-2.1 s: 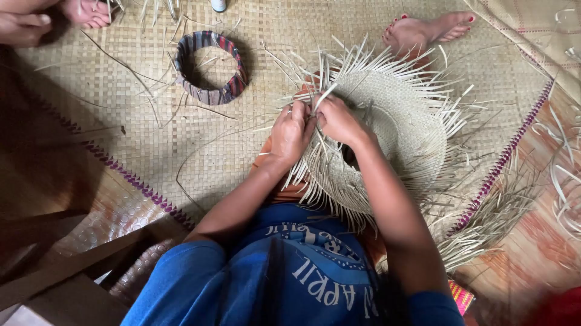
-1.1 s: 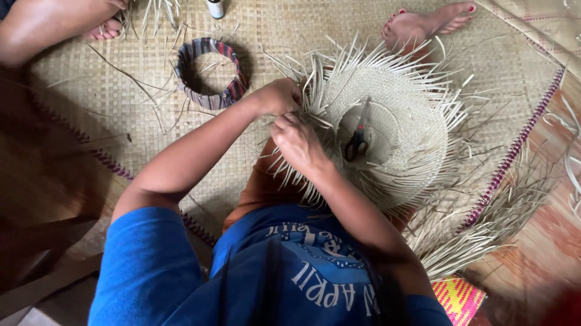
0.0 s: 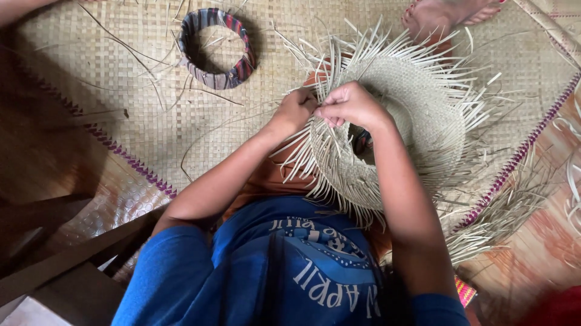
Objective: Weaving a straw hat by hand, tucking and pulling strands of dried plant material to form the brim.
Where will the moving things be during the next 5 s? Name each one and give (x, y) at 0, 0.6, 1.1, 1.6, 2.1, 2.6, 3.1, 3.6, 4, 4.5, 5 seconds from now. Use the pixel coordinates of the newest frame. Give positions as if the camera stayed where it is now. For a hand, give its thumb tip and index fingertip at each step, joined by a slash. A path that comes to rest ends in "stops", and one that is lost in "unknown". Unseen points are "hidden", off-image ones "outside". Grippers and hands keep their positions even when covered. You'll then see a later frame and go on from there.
left hand: (313, 102)/(317, 107) (315, 113)/(316, 112) (315, 109)/(316, 113) (315, 107)/(316, 111) (312, 110)/(315, 109) (314, 107)/(315, 109) (317, 107)/(320, 108) (316, 98)/(316, 104) (321, 105)/(319, 111) (321, 100)/(322, 109) (327, 101)/(325, 105)
right hand: (319, 114)/(323, 113) (328, 104)/(324, 103) (333, 102)/(329, 101) (325, 118)/(323, 97) (317, 112)/(317, 108) (321, 99)/(321, 99) (323, 103)/(325, 101) (326, 111)/(319, 109) (325, 90)/(322, 89) (331, 102)/(330, 104) (338, 98)/(331, 93)

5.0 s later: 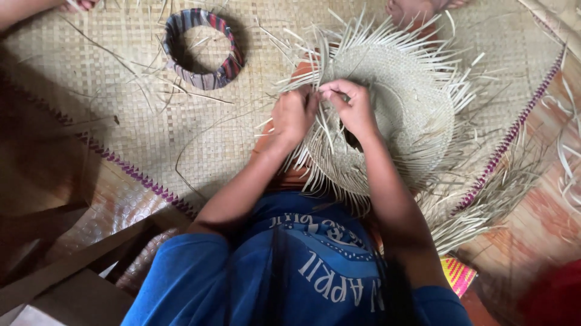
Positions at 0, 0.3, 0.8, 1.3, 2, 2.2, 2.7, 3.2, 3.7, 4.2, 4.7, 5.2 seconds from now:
left hand: (316, 97)/(314, 101) (320, 94)/(313, 95) (316, 100)/(316, 98) (315, 92)/(310, 91) (297, 74)/(303, 59) (306, 84)/(303, 77) (303, 91)/(303, 94) (304, 88)/(297, 95) (304, 94)/(300, 94) (298, 91)/(299, 90) (304, 93)/(305, 97) (309, 83)/(309, 90)
right hand: (327, 93)/(319, 88) (324, 91)/(318, 83) (319, 94)/(315, 86) (318, 91)/(317, 88) (315, 103)/(310, 83) (326, 92)/(322, 82) (312, 93)/(313, 89) (311, 89)/(309, 80) (306, 86)/(303, 84) (307, 93)/(306, 85) (305, 83)/(307, 83) (325, 79)/(324, 73)

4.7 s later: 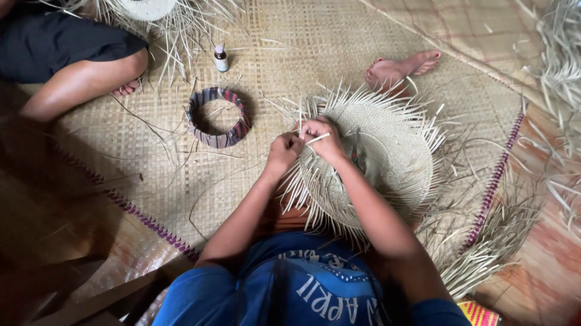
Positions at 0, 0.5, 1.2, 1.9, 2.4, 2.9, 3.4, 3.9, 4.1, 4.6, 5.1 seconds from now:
woven straw hat with frayed brim: (367, 166) (368, 152) (371, 151) (370, 151) (366, 154) (361, 157) (365, 155) (372, 151) stops
left hand: (301, 144)/(303, 147) (305, 136)/(305, 141) (312, 142)/(310, 145) (307, 140)/(308, 141) (306, 141)/(303, 139) (306, 137)/(303, 136) (303, 142)/(303, 141) (307, 140)/(309, 140) (307, 135)/(309, 140) (306, 136)/(305, 140) (308, 132)/(308, 136)
right hand: (302, 136)/(304, 136) (318, 132)/(316, 127) (316, 140)/(314, 140) (317, 133)/(313, 133) (312, 138)/(310, 138) (301, 133)/(296, 126) (309, 137)/(308, 139) (322, 131)/(320, 129) (324, 131)/(321, 129) (325, 129)/(323, 128) (313, 135)/(310, 121)

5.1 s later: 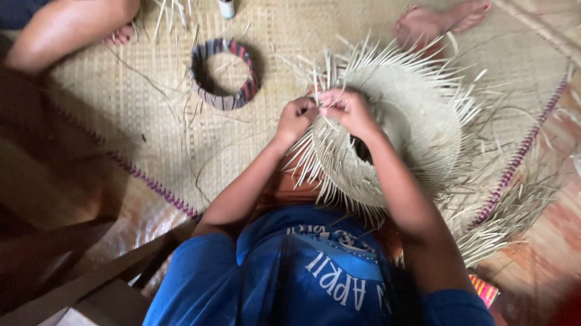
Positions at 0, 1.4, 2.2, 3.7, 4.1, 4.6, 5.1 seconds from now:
woven straw hat with frayed brim: (387, 134) (386, 137) (381, 138) (378, 131) (380, 125) (401, 155) (406, 144)
left hand: (315, 109)/(316, 114) (322, 118)/(312, 118) (316, 114)/(317, 118) (314, 111)/(312, 113) (308, 113)/(304, 118) (331, 132)/(322, 138) (332, 126)/(322, 135)
right hand: (321, 114)/(319, 97) (320, 103)/(323, 105) (322, 122)/(316, 118) (350, 108)/(349, 103) (403, 161)/(448, 143) (438, 191)/(489, 184) (457, 195)/(491, 195)

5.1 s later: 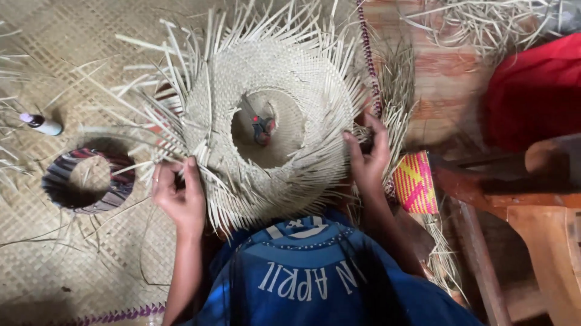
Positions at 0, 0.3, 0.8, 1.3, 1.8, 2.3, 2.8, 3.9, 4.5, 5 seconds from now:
woven straw hat with frayed brim: (268, 125) (261, 120) (257, 119) (260, 118) (248, 152) (233, 147) (238, 152) (236, 144) (252, 143) (237, 148)
left hand: (190, 159)/(188, 173) (183, 144)/(176, 154) (191, 150)/(185, 158) (189, 150)/(184, 155) (179, 155)/(179, 160) (176, 154)/(168, 150) (171, 159)/(158, 149) (119, 154)/(123, 149) (168, 141)/(171, 143) (155, 147)/(163, 147)
right hand: (344, 134)/(366, 116) (334, 150)/(346, 151) (411, 121)/(410, 125) (338, 113)/(345, 117) (345, 140)/(396, 127) (166, 150)/(150, 150) (175, 155)/(174, 153) (143, 201)/(129, 199) (127, 213)/(134, 214) (151, 172)/(149, 162)

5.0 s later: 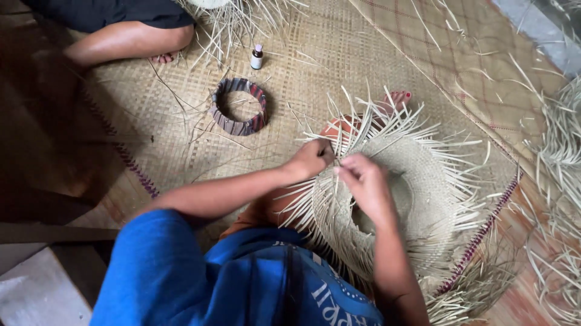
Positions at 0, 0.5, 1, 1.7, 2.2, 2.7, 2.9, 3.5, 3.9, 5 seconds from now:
left hand: (332, 157)/(331, 160) (330, 158)/(330, 162) (333, 174)/(334, 174) (333, 176)/(329, 171) (332, 178)/(328, 174) (328, 174)/(325, 173) (332, 181)/(327, 174) (332, 176)/(329, 178) (331, 172)/(330, 175) (326, 166)/(328, 169)
right hand: (338, 169)/(341, 164) (322, 180)/(331, 186) (340, 180)/(339, 180) (346, 176)/(338, 171) (337, 176)/(334, 170) (338, 173)/(337, 170) (339, 173)/(343, 169) (349, 173)/(353, 175) (338, 182)/(340, 170) (334, 173)/(330, 171)

